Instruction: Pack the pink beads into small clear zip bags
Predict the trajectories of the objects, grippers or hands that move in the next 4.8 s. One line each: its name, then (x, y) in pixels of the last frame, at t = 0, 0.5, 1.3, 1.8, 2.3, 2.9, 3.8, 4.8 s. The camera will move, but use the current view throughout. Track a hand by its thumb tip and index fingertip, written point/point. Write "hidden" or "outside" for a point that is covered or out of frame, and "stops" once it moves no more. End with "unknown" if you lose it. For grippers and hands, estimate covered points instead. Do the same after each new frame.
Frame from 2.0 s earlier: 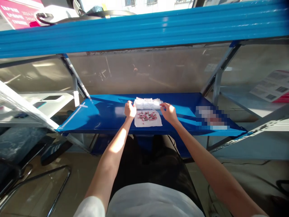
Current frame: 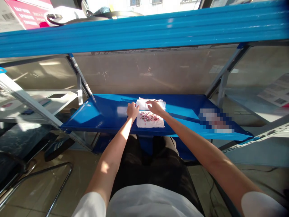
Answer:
small clear zip bag: (143, 104) (143, 99) (147, 117) (146, 118) (142, 120) (138, 123) (138, 125) (140, 126)
left hand: (138, 106)/(137, 106) (139, 103)/(138, 104) (143, 115)/(141, 109) (149, 120)/(148, 110) (142, 119)/(139, 112) (144, 124)/(141, 118) (144, 123)/(143, 116) unknown
right hand: (149, 105)/(145, 104) (146, 99)/(146, 93) (154, 113)/(158, 114) (147, 118)/(150, 120) (146, 122)/(146, 123) (146, 116)/(147, 118) (148, 120)/(148, 121) (146, 119)/(145, 119)

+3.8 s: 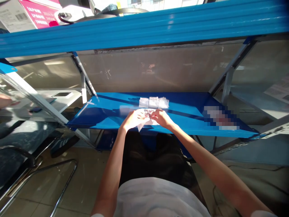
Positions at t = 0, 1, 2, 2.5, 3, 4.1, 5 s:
right hand: (152, 117)/(152, 118) (150, 115)/(149, 115) (158, 116)/(156, 116) (156, 114)/(155, 115) (151, 111)/(149, 112) (151, 113)/(150, 114) (155, 116)/(154, 117)

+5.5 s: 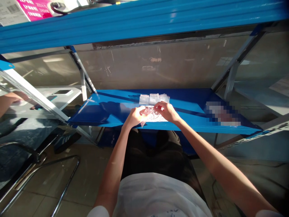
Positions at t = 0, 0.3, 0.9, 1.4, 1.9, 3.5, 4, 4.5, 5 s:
small clear zip bag: (144, 118) (145, 118) (149, 117) (155, 113) (156, 114) (159, 118) (160, 120) (163, 117) (174, 113)
left hand: (150, 115)/(151, 112) (152, 117)/(152, 111) (149, 111)/(151, 109) (152, 111)/(151, 111) (152, 111)/(153, 112) (155, 113)/(158, 114) (156, 115)/(159, 115) (159, 113)/(163, 113) (171, 117)/(169, 109)
right hand: (155, 109)/(154, 110) (151, 108)/(149, 110) (152, 116)/(154, 116) (161, 110)/(162, 110) (163, 110)/(163, 112) (160, 114)/(160, 115) (164, 115)/(162, 115) (167, 115)/(164, 112) (175, 108)/(177, 110)

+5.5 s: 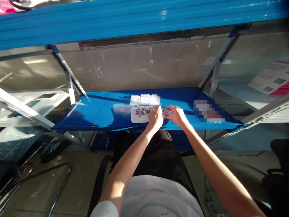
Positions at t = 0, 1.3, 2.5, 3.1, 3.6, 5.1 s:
small clear zip bag: hidden (144, 99) (145, 98) (145, 104) (143, 112) (136, 122)
left hand: (160, 114)/(162, 108) (127, 118)/(129, 116) (143, 99)/(142, 98) (140, 107)/(140, 103) (140, 112)/(138, 104) (145, 118)/(144, 114)
right hand: (166, 113)/(165, 108) (161, 114)/(157, 113) (150, 99)/(150, 95) (150, 106)/(151, 104) (149, 109)/(153, 112) (153, 114)/(150, 115)

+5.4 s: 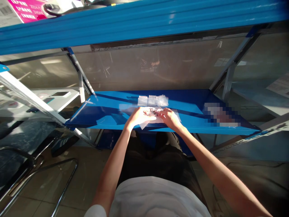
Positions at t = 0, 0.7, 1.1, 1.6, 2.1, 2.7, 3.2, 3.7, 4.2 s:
right hand: (160, 115)/(158, 116) (158, 112)/(158, 113) (158, 110)/(156, 111) (160, 115)/(158, 116) (157, 112)/(157, 113) (159, 114)/(158, 115) (159, 115)/(157, 116) (153, 113)/(152, 114) (162, 113)/(160, 114)

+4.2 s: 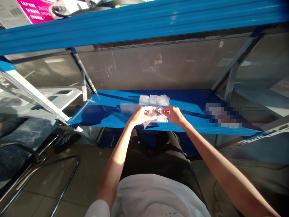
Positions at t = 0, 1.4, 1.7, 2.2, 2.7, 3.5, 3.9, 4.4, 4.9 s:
small clear zip bag: (147, 121) (148, 120) (149, 121) (147, 120) (147, 120) (151, 119) (156, 118) (159, 115) (159, 115)
left hand: (156, 118)/(154, 113) (157, 119)/(156, 113) (158, 119)/(157, 114) (156, 118)/(154, 114) (155, 119)/(154, 112) (157, 118)/(157, 111) (155, 113)/(156, 110) stops
right hand: (164, 112)/(162, 113) (156, 111)/(156, 112) (154, 113)/(153, 114) (161, 112)/(160, 113) (160, 112)/(159, 113) (154, 118)/(155, 118) (159, 116)/(161, 117) (164, 112)/(164, 112) (165, 112)/(166, 112)

